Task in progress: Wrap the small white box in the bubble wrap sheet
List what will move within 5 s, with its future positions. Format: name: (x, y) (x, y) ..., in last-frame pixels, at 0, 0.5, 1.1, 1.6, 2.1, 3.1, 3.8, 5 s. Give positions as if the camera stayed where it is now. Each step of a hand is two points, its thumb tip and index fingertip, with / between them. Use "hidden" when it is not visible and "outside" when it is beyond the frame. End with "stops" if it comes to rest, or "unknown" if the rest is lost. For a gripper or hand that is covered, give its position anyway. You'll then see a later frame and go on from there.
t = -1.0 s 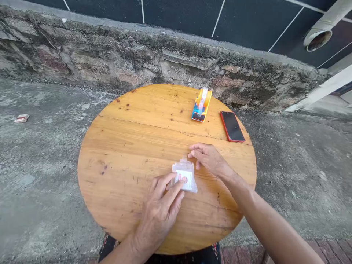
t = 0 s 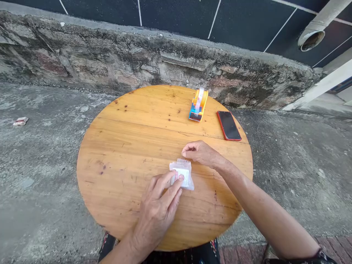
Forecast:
right hand: (184, 155)/(184, 158) (184, 160)/(183, 163) (184, 163)/(184, 167) (192, 155)/(185, 155) (194, 163)/(191, 167) (183, 159)/(183, 162) (186, 159)/(187, 167) (187, 174)/(183, 174)

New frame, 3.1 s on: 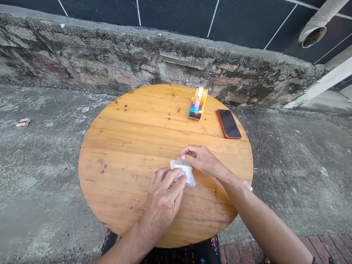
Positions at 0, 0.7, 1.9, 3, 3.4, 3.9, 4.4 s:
left hand: (181, 182)/(188, 177) (180, 182)/(189, 177) (181, 182)/(189, 177) (180, 182)/(186, 179) (174, 188)/(178, 173) (171, 185)/(166, 166) (176, 185)/(167, 159)
right hand: (183, 157)/(182, 160) (186, 157)/(186, 164) (187, 171)/(183, 172) (197, 173)/(185, 169) (208, 180)/(202, 170) (192, 191)/(193, 173) (187, 190)/(192, 158)

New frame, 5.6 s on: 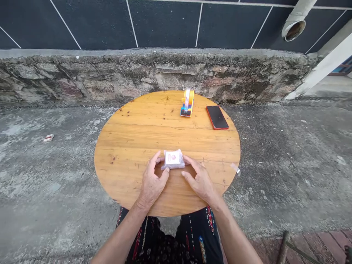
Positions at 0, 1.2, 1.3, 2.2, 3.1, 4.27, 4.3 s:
left hand: (166, 169)/(161, 152) (164, 170)/(160, 153) (164, 169)/(159, 153) (163, 170)/(162, 163) (162, 169)/(165, 166) (161, 170)/(159, 157) (161, 169)/(158, 155)
right hand: (184, 172)/(183, 157) (185, 171)/(185, 158) (184, 172)/(185, 156) (185, 172)/(184, 164) (182, 169)/(180, 165) (185, 171)/(186, 155) (185, 171)/(187, 153)

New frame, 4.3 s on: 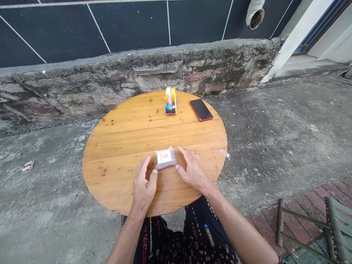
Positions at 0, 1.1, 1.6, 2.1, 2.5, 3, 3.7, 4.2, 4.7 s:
left hand: (155, 169)/(150, 156) (157, 164)/(159, 154) (157, 166)/(159, 156) (154, 168)/(155, 159) (156, 168)/(158, 162) stops
right hand: (179, 165)/(178, 149) (176, 162)/(171, 152) (176, 164)/(172, 154) (179, 164)/(175, 158) (181, 162)/(178, 157) (175, 154)/(171, 153) (165, 154)/(161, 152) (165, 154)/(162, 152) (165, 150)/(164, 154)

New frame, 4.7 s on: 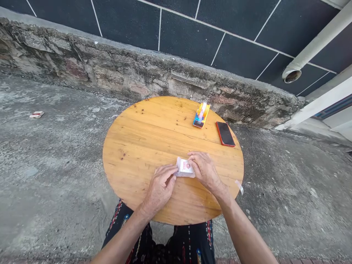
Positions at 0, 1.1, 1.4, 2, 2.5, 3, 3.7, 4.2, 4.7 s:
small white box: (186, 166) (186, 167) (186, 167) (187, 166) (187, 166) (187, 171) (186, 179) (186, 183) (185, 175)
left hand: (174, 175)/(181, 169) (174, 175)/(181, 169) (174, 175)/(181, 170) (175, 178)/(180, 168) (182, 179)/(190, 172) (181, 185)/(189, 183) (181, 192)/(184, 192) (179, 190)/(178, 192) (173, 186)/(176, 188)
right hand: (191, 161)/(189, 164) (191, 159)/(189, 164) (191, 157)/(189, 161) (191, 154)/(190, 157) (190, 152)/(190, 156) (194, 150)/(193, 154) (194, 145)/(195, 149) (196, 137)/(198, 142) (197, 130)/(197, 134)

